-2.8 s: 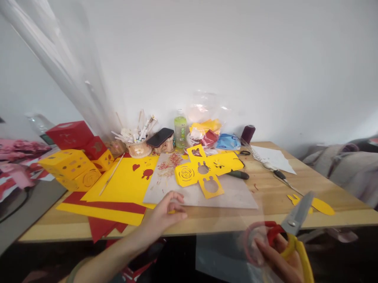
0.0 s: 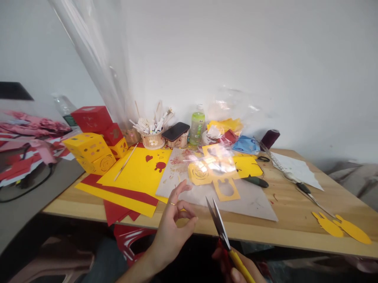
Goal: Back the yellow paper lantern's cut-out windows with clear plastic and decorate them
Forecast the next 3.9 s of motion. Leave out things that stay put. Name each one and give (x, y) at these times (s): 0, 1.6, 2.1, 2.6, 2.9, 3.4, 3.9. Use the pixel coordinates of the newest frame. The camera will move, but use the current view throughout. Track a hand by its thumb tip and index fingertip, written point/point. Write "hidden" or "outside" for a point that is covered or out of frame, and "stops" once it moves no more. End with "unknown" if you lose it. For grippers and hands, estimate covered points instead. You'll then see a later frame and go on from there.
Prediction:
red and yellow scissors: hidden hidden hidden (239, 250) (240, 246) (242, 237) (284, 225)
large clear plastic sheet: (213, 185) (225, 190) (229, 197) (237, 206) (243, 208) (249, 214) (286, 198)
left hand: (195, 216)/(184, 183) (205, 225)/(195, 188) (211, 239)/(200, 196) (212, 257)/(205, 207) (216, 267)/(211, 213) (218, 268)/(218, 215) (262, 249)/(255, 200)

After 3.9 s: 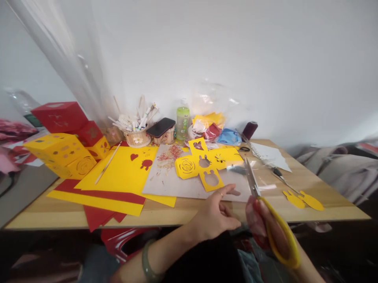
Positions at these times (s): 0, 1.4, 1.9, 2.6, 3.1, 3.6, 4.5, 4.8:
red and yellow scissors: (260, 204) hidden (232, 222) (229, 222) (228, 222) (216, 214) (277, 182) (268, 179)
clear plastic strip: hidden (184, 199) (188, 213) (188, 214) (186, 215) (183, 213) (152, 169) (147, 163)
left hand: (242, 228)/(236, 186) (179, 189)/(178, 180) (186, 200)/(186, 188) (188, 201)/(188, 188) (186, 202)/(187, 188) (184, 204)/(187, 191) (173, 191)/(178, 184) (190, 188)/(200, 179)

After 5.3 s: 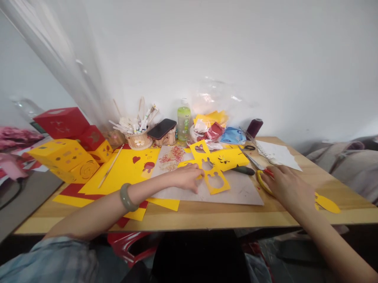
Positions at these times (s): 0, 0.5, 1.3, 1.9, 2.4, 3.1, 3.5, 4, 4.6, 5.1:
small clear plastic square: (204, 180) (213, 190) (206, 200) (205, 199) (203, 200) stops
left hand: (197, 194)/(204, 179) (212, 187)/(212, 190) (212, 200)/(217, 207) (211, 197)/(217, 213) (211, 198)/(217, 211) (209, 198)/(215, 214) (208, 198)/(215, 213) (211, 197)/(216, 214) (211, 197)/(217, 216) (209, 196)/(215, 213)
right hand: (262, 173)/(264, 173) (214, 187)/(212, 190) (207, 192)/(209, 200) (206, 190)/(205, 198) (206, 193)/(203, 195) stops

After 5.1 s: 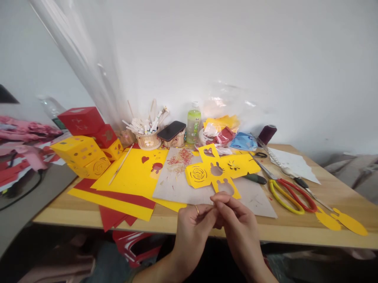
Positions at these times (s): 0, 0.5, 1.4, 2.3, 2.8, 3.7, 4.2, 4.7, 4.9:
left hand: (221, 204)/(226, 222) (219, 205)/(221, 223) (217, 205)/(220, 226) (217, 206)/(222, 224) (208, 204)/(215, 192) stops
right hand: (215, 199)/(212, 200) (214, 201)/(212, 201) (213, 202)/(211, 202) (214, 203)/(210, 202) (214, 206)/(210, 203) (212, 203)/(215, 212) (211, 202)/(209, 207) (211, 202)/(213, 211) (210, 202)/(214, 210)

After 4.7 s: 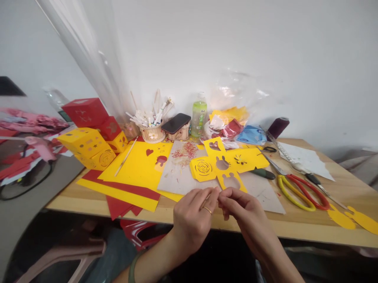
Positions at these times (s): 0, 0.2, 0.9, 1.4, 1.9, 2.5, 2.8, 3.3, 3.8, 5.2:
small clear plastic square: (219, 197) (218, 197) (218, 201) (214, 199) (214, 199) (209, 196) (208, 195) (184, 184) (190, 172) (255, 146)
thin clear protective film: hidden hidden hidden hidden hidden (216, 196) (234, 197) (328, 156) (312, 150) hidden
left hand: (214, 199)/(222, 189) (214, 199)/(223, 189) (214, 193)/(217, 194) (212, 193)/(219, 195) (212, 197)/(218, 196) (207, 191)/(208, 192) (203, 189)/(203, 188) (179, 189)/(176, 185) (188, 177)/(189, 178) (213, 148)/(210, 141)
right hand: (218, 197)/(219, 205) (217, 196)/(220, 204) (222, 200)/(224, 208) (216, 199)/(217, 199) (216, 201)/(215, 206) (224, 197)/(227, 206) (241, 198)/(245, 208) (335, 149)/(334, 146) (318, 141)/(320, 142) (262, 140)/(261, 145)

